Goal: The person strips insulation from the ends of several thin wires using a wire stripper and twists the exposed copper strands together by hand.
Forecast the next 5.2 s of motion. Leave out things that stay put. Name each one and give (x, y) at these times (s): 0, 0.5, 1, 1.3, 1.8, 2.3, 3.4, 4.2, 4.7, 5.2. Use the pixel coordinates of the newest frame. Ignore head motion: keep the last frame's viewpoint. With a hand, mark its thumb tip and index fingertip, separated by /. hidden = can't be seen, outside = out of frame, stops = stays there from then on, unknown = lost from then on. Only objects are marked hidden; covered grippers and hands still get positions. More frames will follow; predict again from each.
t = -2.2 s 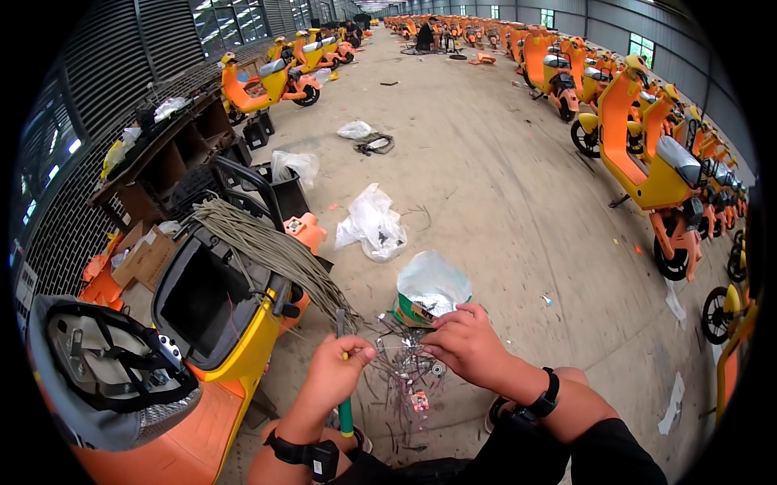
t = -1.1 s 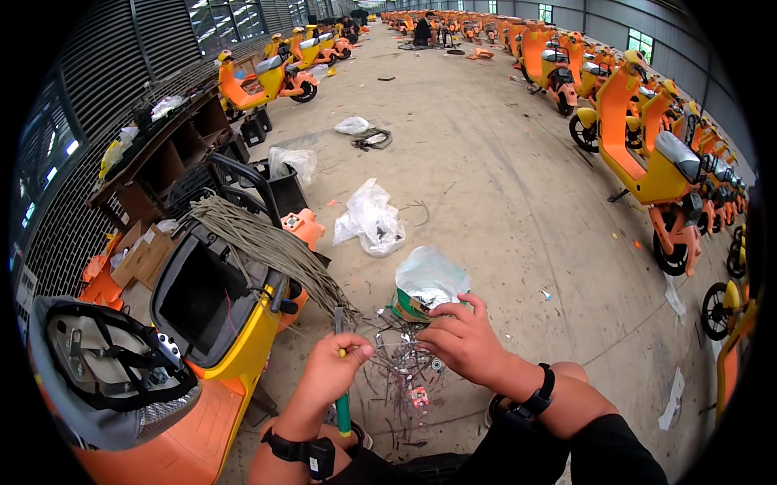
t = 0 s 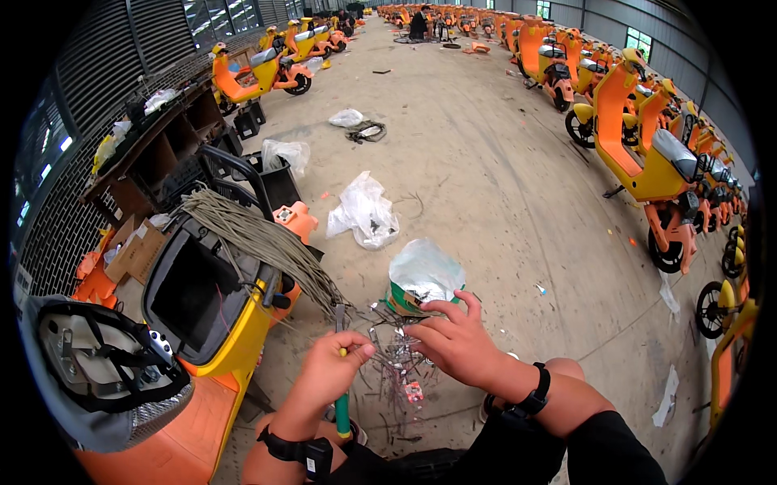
left hand: (372, 350)/(370, 349) (367, 346)/(363, 344) (364, 344)/(361, 344) (369, 347)/(369, 349) (370, 349)/(367, 346) (366, 345)/(362, 345) (359, 342)/(356, 338) (357, 344)/(354, 345) (357, 344)/(354, 340) (360, 347)/(357, 347)
right hand: (419, 351)/(409, 332) (424, 336)/(424, 345) (417, 363)/(410, 320) (418, 349)/(420, 341) (426, 329)/(429, 344) (423, 350)/(415, 322) (423, 334)/(424, 317) (425, 340)/(427, 343) (418, 344)/(425, 310) (423, 348)/(419, 338)

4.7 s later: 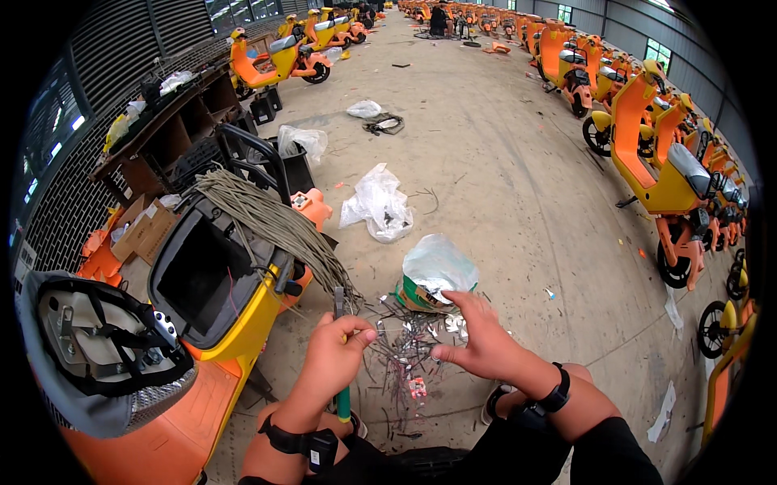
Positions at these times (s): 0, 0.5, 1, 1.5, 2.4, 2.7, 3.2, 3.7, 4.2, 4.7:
green-handled wire stripper: (344, 395) (346, 396) (347, 401) (347, 401) (344, 393) (346, 394) (353, 397) (351, 392) (347, 390) (326, 319)
thin wire strands: (401, 335) (406, 336) (412, 339) (412, 339) (401, 334) (407, 335) (417, 334) (407, 332) (400, 341) (396, 339)
left hand: (373, 335)/(370, 331) (376, 338)/(372, 338) (381, 340)/(379, 339) (382, 339)/(379, 336) (375, 335)/(371, 334) (380, 340)/(376, 338) (387, 336)/(383, 332) (381, 333)/(378, 329) (382, 340)/(381, 342) (364, 341)/(364, 339)
right hand: (435, 339)/(444, 305) (441, 343)/(438, 332) (444, 334)/(445, 347) (445, 333)/(444, 346) (437, 358)/(435, 301) (435, 341)/(432, 327) (449, 328)/(451, 340) (435, 363)/(439, 306) (423, 351)/(426, 343) (426, 328)/(425, 345)

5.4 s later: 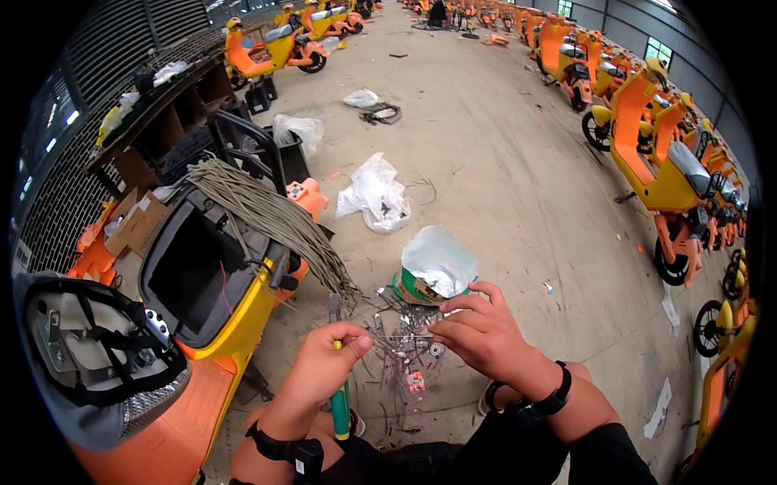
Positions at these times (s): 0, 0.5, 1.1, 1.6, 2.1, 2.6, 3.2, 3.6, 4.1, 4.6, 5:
green-handled wire stripper: (339, 401) (339, 307) (346, 393) (342, 397) (337, 393) (338, 395) (340, 398) (340, 394) (337, 392) (336, 393) (337, 400)
left hand: (368, 340)/(369, 341) (376, 337)/(374, 332) (377, 333)/(377, 337) (366, 334)/(364, 335) (362, 330)/(360, 334) (369, 335)/(369, 336) (362, 332)/(359, 328) stops
right hand: (441, 339)/(434, 329) (448, 321)/(444, 336) (440, 334)/(435, 313) (438, 335)/(435, 345) (431, 347)/(431, 296) (433, 340)/(431, 332) (436, 330)/(434, 318) (436, 337)/(429, 318) (439, 341)/(436, 321) (444, 330)/(444, 321) (440, 331)/(443, 350)

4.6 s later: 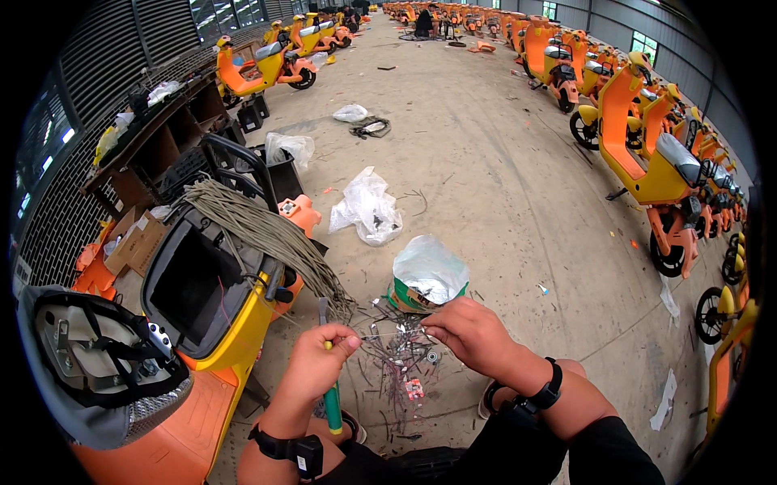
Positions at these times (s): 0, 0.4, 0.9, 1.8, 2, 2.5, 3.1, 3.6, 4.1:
green-handled wire stripper: (331, 399) (333, 405) (332, 403) (334, 317) (335, 406) (334, 393) (346, 396) (358, 413) (353, 409)
thin wire strands: (391, 336) (393, 341) (385, 340) (397, 338) (388, 340) (390, 339) (392, 327) (403, 357) (398, 349)
left hand: (358, 340)/(357, 342) (356, 344)/(353, 341) (351, 340)/(351, 340) (362, 341)/(359, 337) (362, 343)/(358, 339) (361, 340)/(359, 341) (359, 335)/(358, 330) (395, 357)/(391, 352) (387, 355)/(383, 352)
right hand: (431, 335)/(430, 326) (428, 336)/(432, 354) (422, 362)/(418, 301) (427, 331)/(429, 332) (421, 344)/(430, 300) (419, 343)/(419, 336) (428, 323)/(433, 312) (407, 366)/(401, 337) (410, 365)/(410, 345)

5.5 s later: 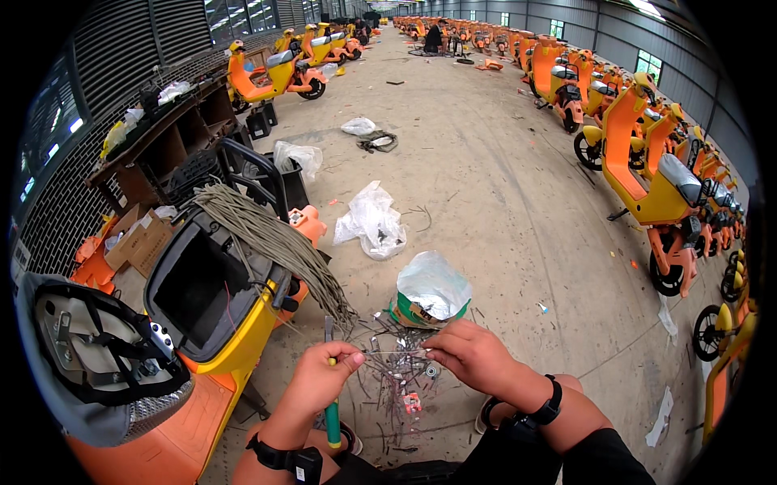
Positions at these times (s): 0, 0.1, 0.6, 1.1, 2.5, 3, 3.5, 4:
right hand: (433, 357)/(430, 347) (432, 357)/(430, 346) (433, 347)/(437, 352) (426, 356)/(435, 312) (425, 367)/(418, 328) (428, 358)/(432, 352) (429, 345)/(432, 337) (429, 359)/(421, 347)

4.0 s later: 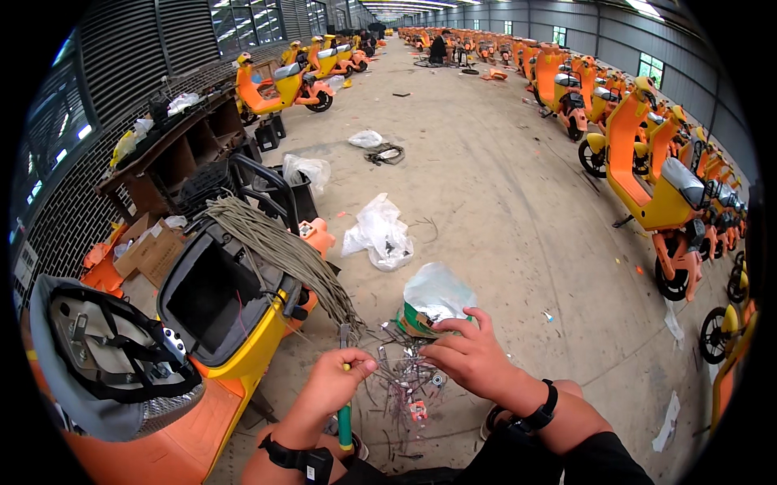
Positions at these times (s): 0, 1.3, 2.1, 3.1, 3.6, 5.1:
green-handled wire stripper: (345, 415) (346, 414) (345, 413) (346, 426) (350, 418) (348, 341)
right hand: (433, 364)/(425, 353) (432, 363)/(429, 357) (428, 376)/(418, 346) (428, 359)/(423, 371) (429, 368)/(423, 356) (437, 359)/(445, 368)

